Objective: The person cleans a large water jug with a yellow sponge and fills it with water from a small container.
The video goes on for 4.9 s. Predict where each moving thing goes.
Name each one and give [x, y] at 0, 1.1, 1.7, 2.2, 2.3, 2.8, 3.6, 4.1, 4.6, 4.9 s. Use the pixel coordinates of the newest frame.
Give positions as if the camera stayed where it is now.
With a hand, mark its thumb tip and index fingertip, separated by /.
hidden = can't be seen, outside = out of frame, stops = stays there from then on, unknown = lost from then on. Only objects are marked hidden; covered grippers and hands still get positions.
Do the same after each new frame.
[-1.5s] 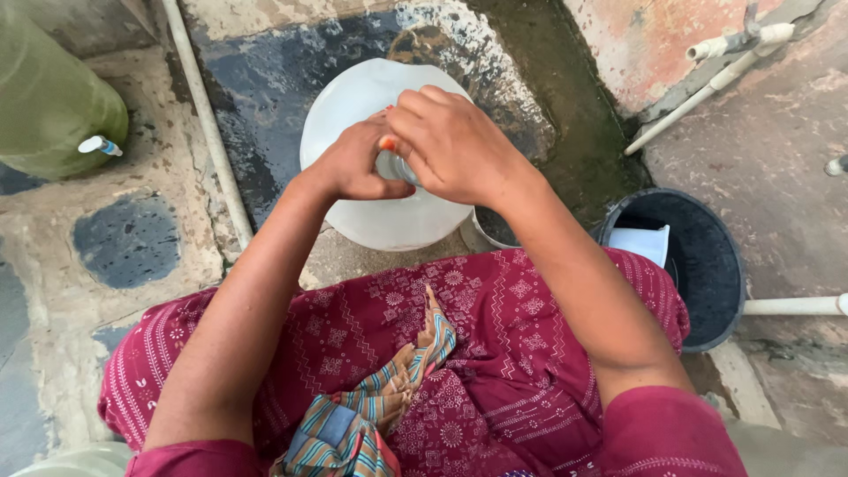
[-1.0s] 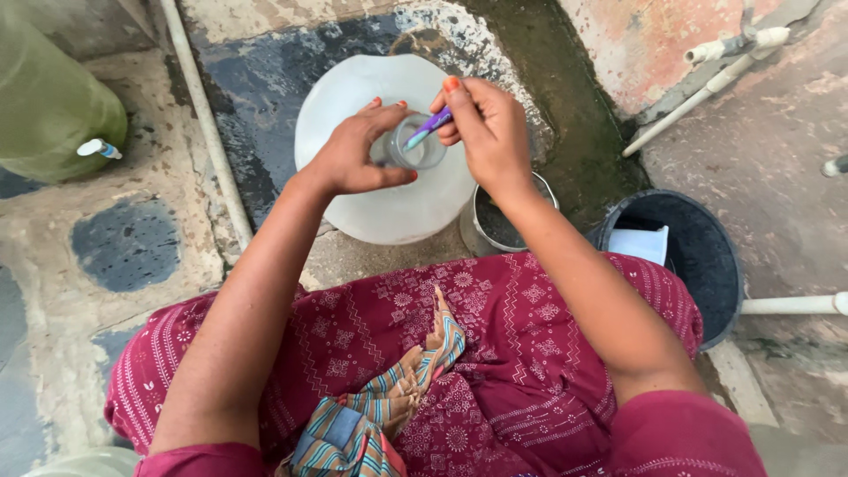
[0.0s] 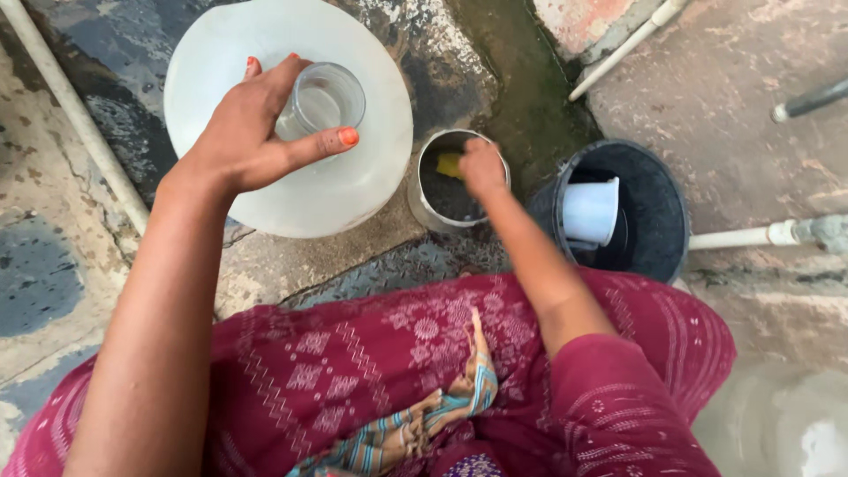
large translucent water jug: [292, 122] [280, 119] [289, 140] [283, 139] [280, 139] [276, 144] [280, 143] [252, 128] [264, 125] [280, 137]
yellow sponge: [450, 164] [460, 167] [466, 188] [431, 159] [439, 140] [321, 114] [394, 82] [268, 195] [265, 195] [285, 31]
left hand: [352, 144]/[299, 57] [293, 121]/[282, 62] [323, 143]/[312, 76] [322, 136]/[311, 75] [326, 135]/[310, 73] [364, 136]/[322, 100] [328, 113]/[321, 109] [257, 87]/[236, 77] [235, 79]/[221, 79] [209, 88]/[163, 28]
right hand: [474, 174]/[473, 170] [445, 157]/[451, 160] [467, 180]/[474, 179] [446, 135]/[438, 139] [459, 113]/[444, 112] [378, 82]/[381, 71] [429, 34]/[423, 33] [302, 196]/[303, 195] [283, 202]/[270, 176] [301, 69]/[297, 25]

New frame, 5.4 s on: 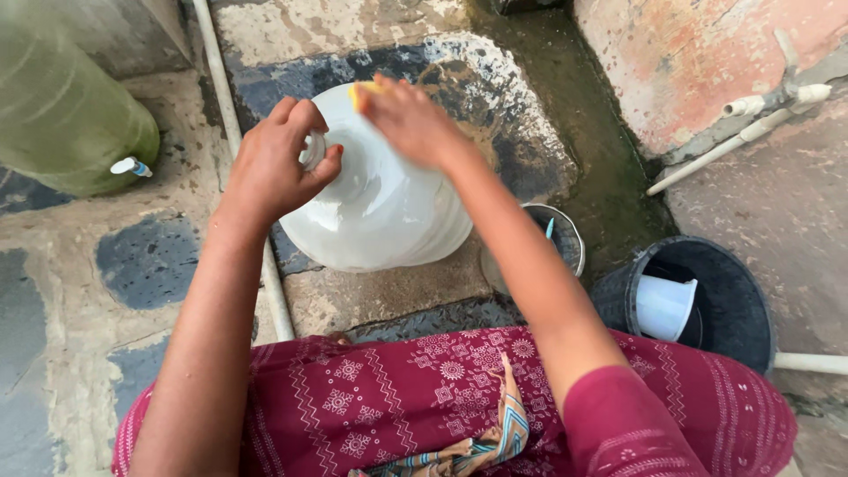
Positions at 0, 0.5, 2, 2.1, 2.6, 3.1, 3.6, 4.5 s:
large translucent water jug: [376, 179] [378, 173] [368, 179] [370, 183] [357, 182] [357, 187] [357, 185] [352, 180]
yellow sponge: [363, 95] [419, 108] [461, 163] [452, 156] [446, 158] [367, 142] [411, 154] [465, 169]
left hand: [339, 151]/[316, 129] [330, 151]/[313, 130] [286, 165]/[271, 150] [290, 165]/[276, 149] [257, 179]/[235, 157] [245, 187]/[225, 173] [242, 175]/[222, 165] [244, 153]/[217, 149]
right hand: [363, 114]/[364, 86] [444, 117]/[424, 108] [472, 164]/[466, 159] [473, 159]/[463, 145] [456, 171]/[448, 152] [411, 180]/[376, 147] [499, 196]/[451, 204] [467, 171]/[461, 167]

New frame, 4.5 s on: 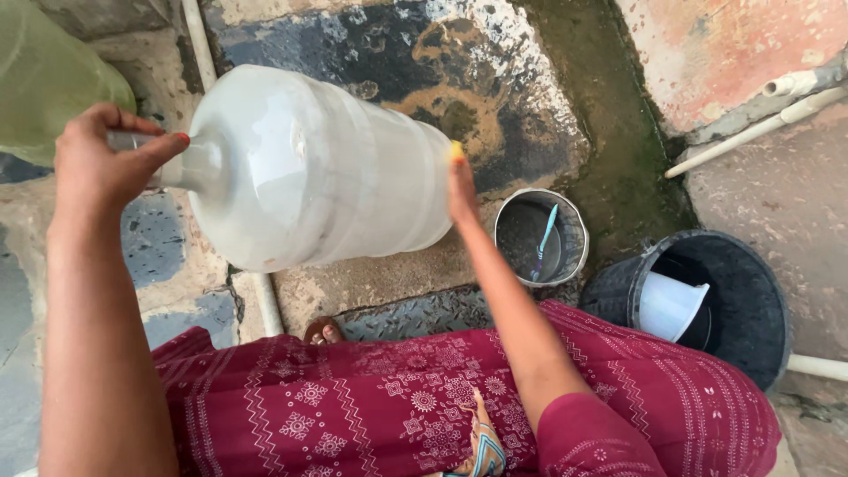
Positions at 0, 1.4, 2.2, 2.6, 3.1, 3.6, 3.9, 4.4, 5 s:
large translucent water jug: [318, 170] [315, 189] [321, 167] [323, 152] [321, 170] [320, 167] [309, 161] [309, 171] [315, 172]
yellow sponge: [456, 152] [337, 85] [455, 163] [310, 172] [383, 151] [428, 137] [311, 171] [456, 191] [443, 147]
left hand: [182, 141]/[151, 136] [213, 138]/[174, 130] [202, 117]/[160, 111] [178, 121]/[140, 112] [176, 136]/[133, 129] [169, 125]/[119, 127] [154, 118]/[104, 130] [137, 146]/[107, 148] [175, 145]/[137, 140]
right hand: [457, 156]/[452, 148] [351, 80]/[340, 70] [448, 173]/[458, 150] [309, 262]/[308, 180] [490, 190]/[450, 191] [425, 149]/[425, 144] [320, 248]/[330, 172] [477, 184]/[435, 189] [457, 146]/[440, 141]

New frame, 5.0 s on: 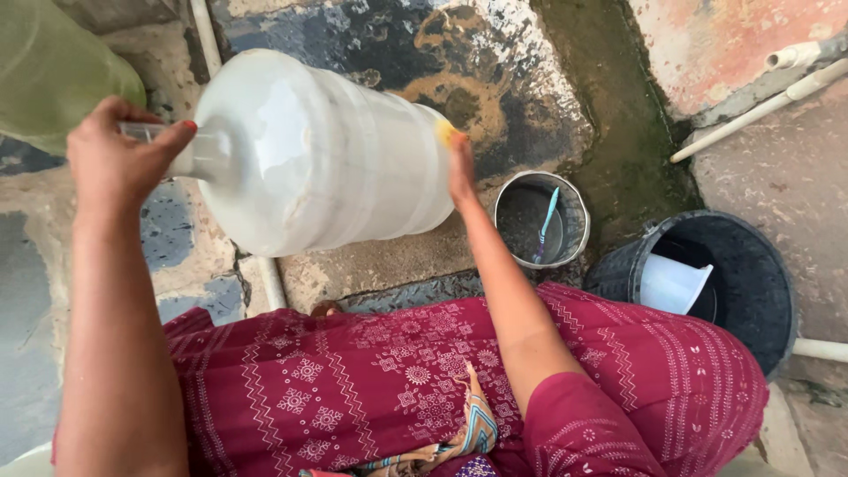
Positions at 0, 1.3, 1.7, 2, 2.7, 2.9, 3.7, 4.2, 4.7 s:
yellow sponge: [447, 133] [285, 106] [316, 122] [275, 159] [457, 160] [409, 126] [335, 124] [466, 158] [392, 122]
left hand: [186, 129]/[150, 126] [189, 128]/[146, 125] [220, 127]/[179, 117] [220, 119]/[177, 113] [198, 118]/[162, 110] [194, 112]/[157, 107] [165, 121]/[128, 121] [166, 130]/[131, 126] [171, 114]/[134, 119]
right hand: [461, 131]/[444, 127] [263, 187]/[261, 118] [292, 189]/[290, 119] [243, 269]/[254, 166] [461, 155]/[455, 141] [415, 156]/[406, 124] [340, 198]/[324, 145] [483, 147]/[452, 153] [382, 151]/[390, 113]

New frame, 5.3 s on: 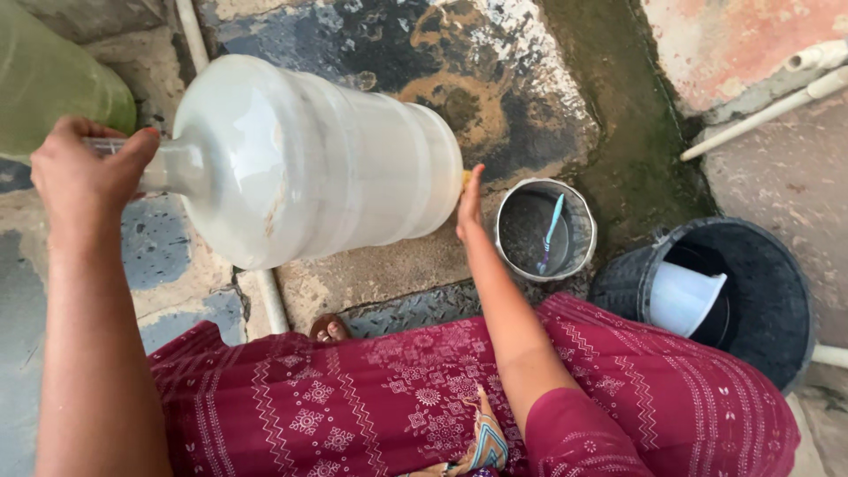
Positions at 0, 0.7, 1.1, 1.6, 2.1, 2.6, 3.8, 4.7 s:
large translucent water jug: [313, 164] [322, 167] [331, 183] [325, 165] [318, 175] [320, 170] [317, 170] [318, 160]
yellow sponge: [466, 180] [338, 142] [305, 85] [307, 185] [277, 235] [265, 247] [463, 146] [468, 184]
left hand: [150, 137]/[109, 141] [174, 138]/[105, 128] [191, 153]/[139, 143] [193, 141]/[139, 131] [220, 153]/[171, 103] [216, 150]/[177, 134] [165, 170]/[133, 163] [182, 154]/[148, 149]
right hand: [482, 172]/[453, 169] [333, 212]/[342, 145] [330, 83]/[313, 72] [297, 270]/[292, 195] [278, 322]/[258, 239] [257, 346]/[238, 254] [459, 152]/[465, 137] [496, 184]/[460, 179]

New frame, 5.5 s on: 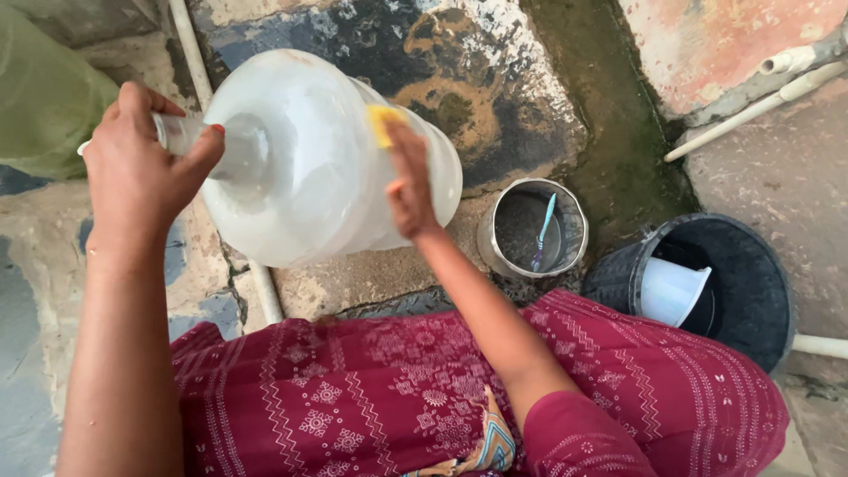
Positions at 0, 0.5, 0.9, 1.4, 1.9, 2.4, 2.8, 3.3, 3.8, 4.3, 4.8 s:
large translucent water jug: [329, 159] [321, 151] [318, 152] [320, 153] [309, 178] [301, 174] [311, 159] [310, 154] [296, 140] [311, 162] [312, 170]
yellow sponge: [386, 126] [341, 139] [453, 166] [317, 220] [330, 104] [315, 87] [317, 249] [453, 172] [378, 149] [456, 190] [315, 132]
left hand: [207, 138]/[163, 127] [188, 134]/[144, 119] [195, 123]/[162, 114] [217, 123]/[189, 117] [216, 135]/[186, 128] [205, 131]/[167, 121] [202, 122]/[167, 116] [195, 123]/[162, 115] [153, 126]/[124, 115] [170, 119]/[133, 119] [147, 128]/[115, 120]
right hand: [396, 188]/[390, 130] [364, 221]/[355, 153] [452, 171]/[452, 148] [305, 310]/[289, 227] [322, 172]/[317, 92] [311, 147]/[307, 78] [290, 323]/[303, 252] [470, 160]/[449, 150] [364, 200]/[387, 144] [482, 168]/[439, 177] [329, 196]/[334, 127]

